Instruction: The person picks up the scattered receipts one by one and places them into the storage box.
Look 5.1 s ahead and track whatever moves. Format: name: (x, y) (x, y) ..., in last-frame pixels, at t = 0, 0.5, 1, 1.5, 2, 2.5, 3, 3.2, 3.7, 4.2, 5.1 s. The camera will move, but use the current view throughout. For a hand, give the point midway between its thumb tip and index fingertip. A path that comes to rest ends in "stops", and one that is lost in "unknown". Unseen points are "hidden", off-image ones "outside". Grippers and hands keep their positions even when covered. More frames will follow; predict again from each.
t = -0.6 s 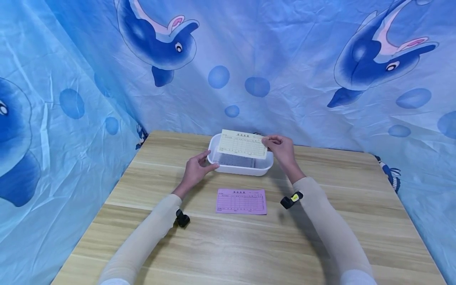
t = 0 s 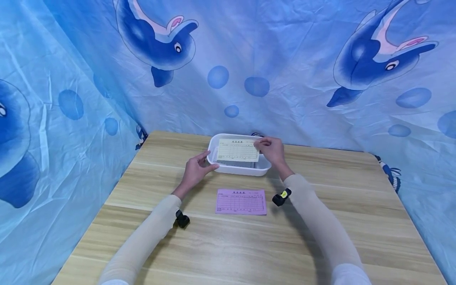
yellow receipt: (238, 150) (236, 156) (235, 157) (231, 161) stops
right hand: (252, 142) (247, 145) (246, 146) (251, 140) (256, 148) (260, 169) (259, 185) (259, 188) (258, 192) (257, 196) (257, 198)

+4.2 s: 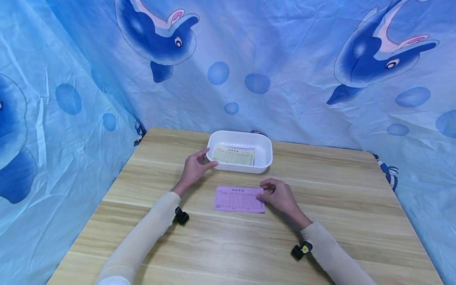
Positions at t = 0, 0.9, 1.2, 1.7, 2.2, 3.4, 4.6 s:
pink receipt: (240, 199) (241, 199) (242, 198) (244, 193) (247, 187) (251, 155) (238, 144)
right hand: (256, 193) (256, 195) (257, 193) (260, 188) (264, 180) (269, 149) (252, 139)

